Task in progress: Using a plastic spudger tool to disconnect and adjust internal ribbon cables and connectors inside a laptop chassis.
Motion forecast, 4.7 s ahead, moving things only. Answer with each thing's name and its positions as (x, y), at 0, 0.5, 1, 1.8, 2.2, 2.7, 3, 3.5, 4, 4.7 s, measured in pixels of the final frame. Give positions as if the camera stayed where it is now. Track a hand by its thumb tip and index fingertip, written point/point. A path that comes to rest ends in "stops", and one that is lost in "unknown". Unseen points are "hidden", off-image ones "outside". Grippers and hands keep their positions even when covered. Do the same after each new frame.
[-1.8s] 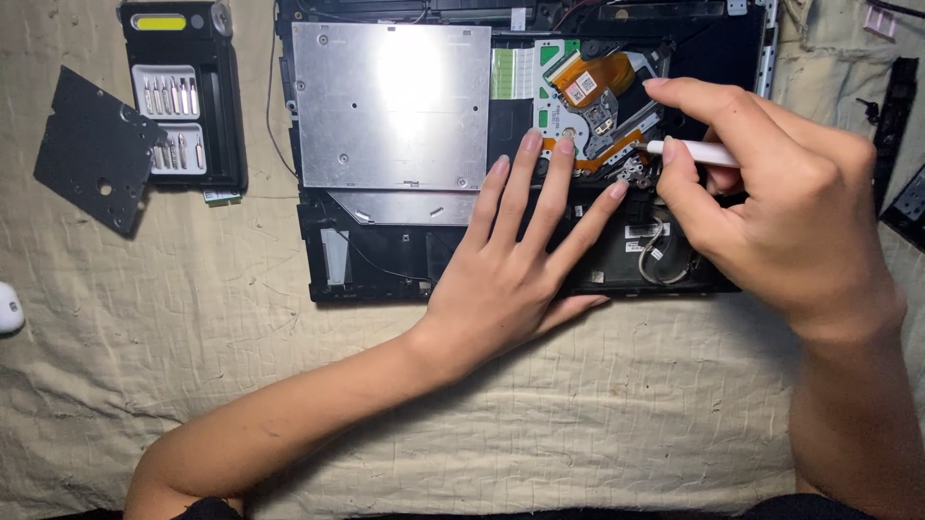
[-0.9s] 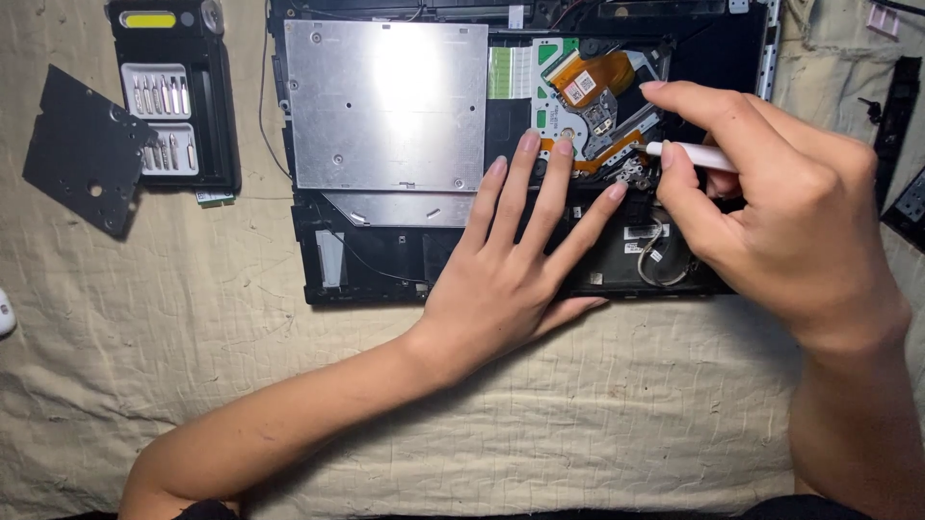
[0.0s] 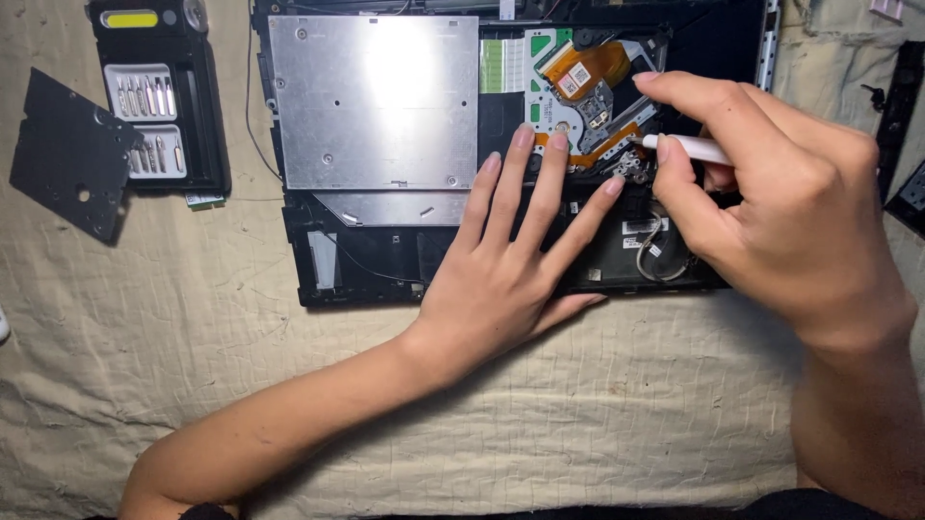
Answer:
white precision screwdriver: (694, 146) (726, 131) (725, 106) (715, 102) (734, 110) (728, 113) (724, 119) (758, 113) (752, 116) (742, 114)
right hand: (673, 131)/(643, 84) (689, 113)/(678, 46) (692, 93)/(684, 27) (683, 84)/(672, 31) (698, 91)/(691, 35) (684, 86)/(686, 43) (691, 98)/(670, 55) (712, 89)/(718, 62) (712, 123)/(714, 65) (696, 79)/(759, 138)

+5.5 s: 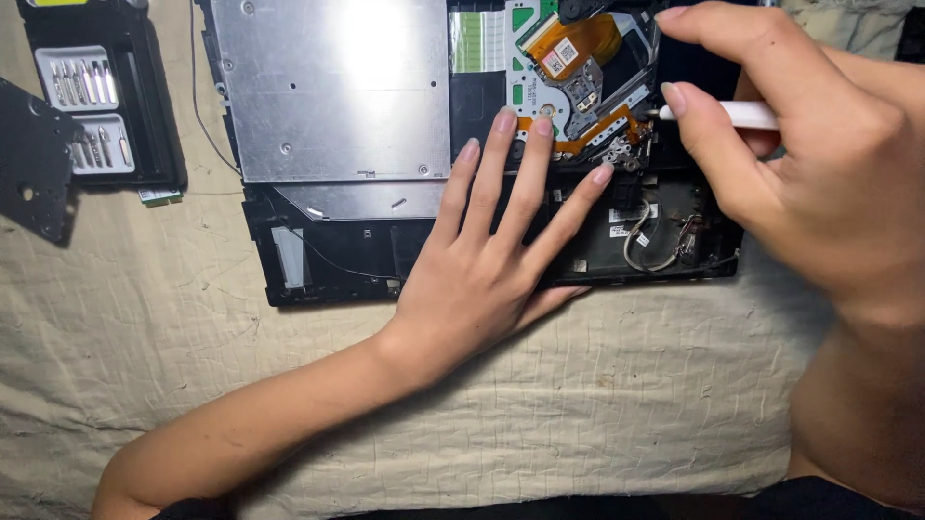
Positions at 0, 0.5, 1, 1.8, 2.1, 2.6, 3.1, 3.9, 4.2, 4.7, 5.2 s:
white precision screwdriver: (728, 114) (731, 123) (719, 107) (723, 112) (714, 102) (713, 98) (674, 87) (660, 96) (660, 98) (653, 84) (640, 80)
right hand: (675, 79)/(670, 28) (683, 87)/(675, 81) (680, 91)/(660, 39) (660, 89)/(664, 51) (685, 96)/(653, 16) (670, 79)/(667, 19) (630, 67)/(631, 21) (633, 88)/(609, 23) (634, 90)/(605, 22) (603, 71)/(613, 51) (612, 82)/(596, 26)

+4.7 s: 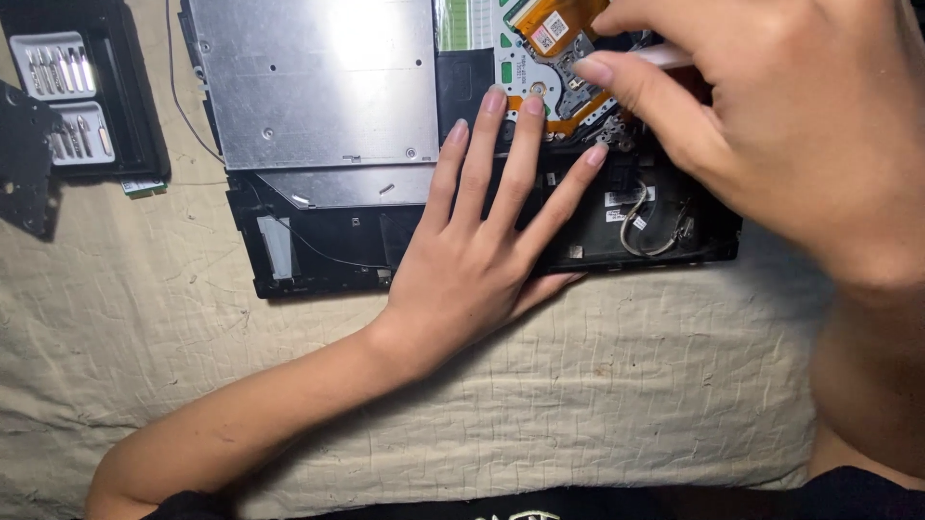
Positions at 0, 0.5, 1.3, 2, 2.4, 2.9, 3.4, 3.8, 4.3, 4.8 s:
white precision screwdriver: (647, 59) (634, 56) (643, 64) (637, 61) (639, 61) (644, 64) (635, 73) (625, 80) stops
right hand: (595, 47)/(606, 26) (606, 59)/outside (576, 59)/(579, 36) (607, 58)/(570, 18) (611, 66)/(633, 41) (576, 48)/(563, 22) (592, 58)/(570, 35) (582, 71)/(562, 43) (591, 74)/(566, 41) (607, 81)/(563, 36)

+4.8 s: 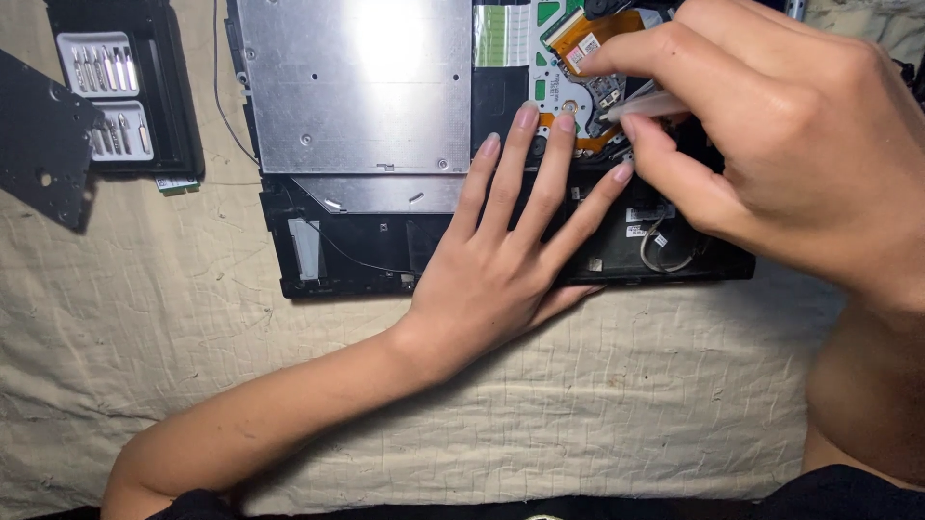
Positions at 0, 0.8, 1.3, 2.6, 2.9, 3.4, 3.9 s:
white precision screwdriver: (652, 104) (635, 109) (661, 97) (655, 67) (646, 77) (656, 80) (658, 85)
right hand: (638, 102)/(597, 57) (616, 98)/(579, 58) (627, 80)/(590, 53) (628, 48)/(601, 9) (617, 51)/(586, 40) (612, 48)/(589, 13) (591, 68)/(603, 42)

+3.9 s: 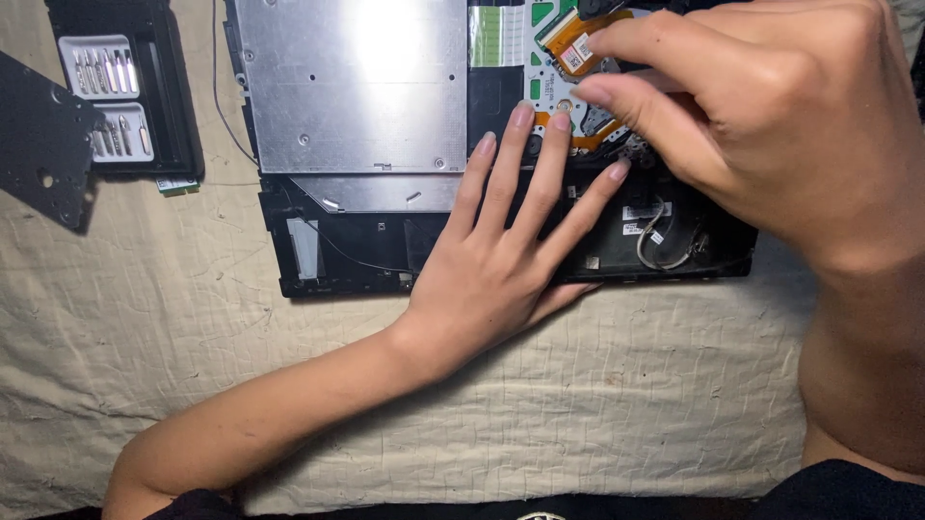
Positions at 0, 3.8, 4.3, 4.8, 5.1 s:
white precision screwdriver: (650, 82) hidden (642, 53) (607, 88) (616, 90)

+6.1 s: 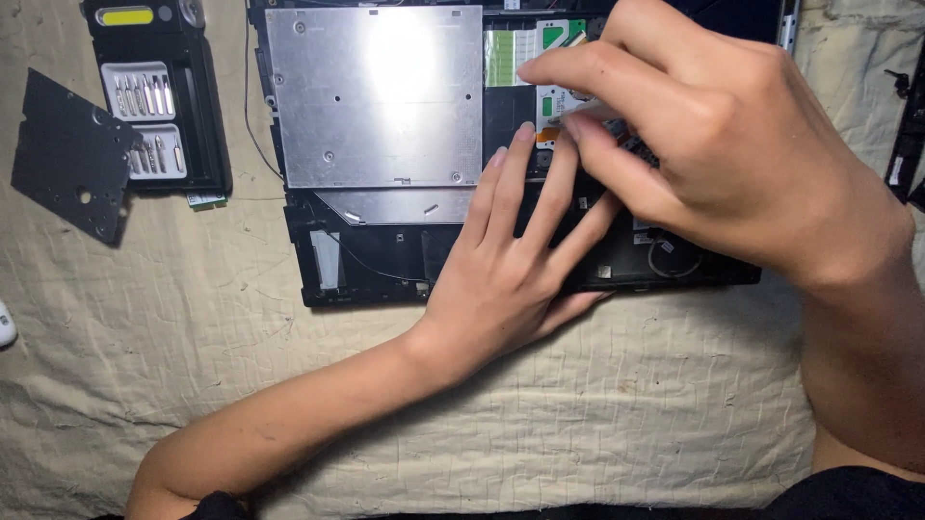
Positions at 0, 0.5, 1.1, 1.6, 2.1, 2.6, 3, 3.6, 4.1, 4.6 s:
white precision screwdriver: (600, 111) (597, 113) (620, 102) (629, 67) (623, 71) (608, 76) (659, 106) (637, 112) (640, 108) (645, 107)
right hand: (574, 106)/(535, 65) (567, 106)/(546, 63) (565, 88)/(557, 58) (587, 63)/(612, 58) (578, 58)/(591, 47) (586, 75)/(563, 31) (606, 96)/(592, 62) (626, 109)/(572, 60) (613, 103)/(577, 50) (614, 100)/(583, 52)

